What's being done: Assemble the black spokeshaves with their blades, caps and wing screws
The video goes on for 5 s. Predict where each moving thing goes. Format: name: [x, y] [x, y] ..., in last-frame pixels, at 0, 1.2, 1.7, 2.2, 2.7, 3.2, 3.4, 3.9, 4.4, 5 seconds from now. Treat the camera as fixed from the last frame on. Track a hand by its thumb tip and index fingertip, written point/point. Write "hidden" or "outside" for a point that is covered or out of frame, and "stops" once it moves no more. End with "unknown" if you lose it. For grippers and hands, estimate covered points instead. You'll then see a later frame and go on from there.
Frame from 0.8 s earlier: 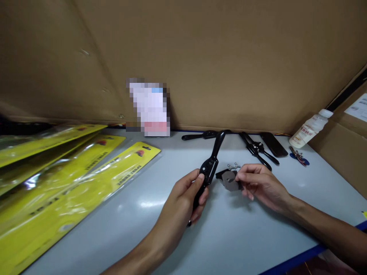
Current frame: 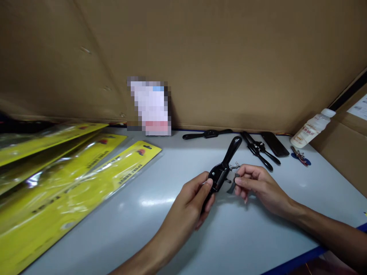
black spokeshave body: [217, 177] [219, 179] [221, 180] [225, 185] [219, 179] [219, 179] [221, 181] [229, 191] [229, 198] [227, 202]
slotted steel blade: [229, 181] [215, 178] [217, 179] [221, 185] hidden hidden hidden hidden hidden hidden
black spokeshave cap: [249, 173] [249, 173] [244, 177] [224, 186] [218, 178] [217, 178] [219, 180] [226, 186] [227, 196] hidden
small silver wing screw: hidden hidden hidden hidden hidden hidden [243, 166] [241, 181] [223, 190] [221, 194]
left hand: [220, 178]/[211, 197] [219, 179]/[208, 202] [221, 180]/[212, 199] [224, 182]/[219, 202] [219, 180]/[212, 197] [219, 178]/[211, 198] [222, 181]/[212, 198] [229, 189]/[222, 204] [231, 193]/[221, 210] [229, 197]/[224, 209]
right hand: [234, 180]/[239, 184] [250, 168]/[244, 163] [242, 176]/[252, 178] [224, 180]/[232, 183] [247, 153]/[251, 165] [242, 167]/[236, 168] [246, 169]/[244, 172] [245, 180]/[240, 183] [231, 188]/[225, 191] [232, 191]/[224, 201]

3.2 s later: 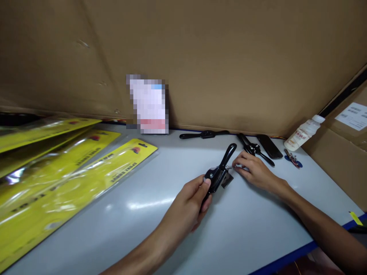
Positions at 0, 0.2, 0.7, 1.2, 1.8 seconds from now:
black spokeshave body: [216, 178] [218, 180] [225, 190] [225, 197] [223, 201]
black spokeshave cap: [214, 177] [216, 179] [223, 186] [223, 195] hidden
small silver wing screw: hidden [238, 167] [237, 180] [219, 189] [217, 193]
left hand: [216, 178]/[207, 197] [219, 180]/[208, 198] [225, 188]/[218, 203] [227, 192]/[217, 209] [225, 196]/[220, 208]
right hand: [237, 168]/[232, 168] [242, 169]/[240, 172] [241, 179]/[236, 183] [227, 187]/[221, 190] [228, 191]/[220, 200]

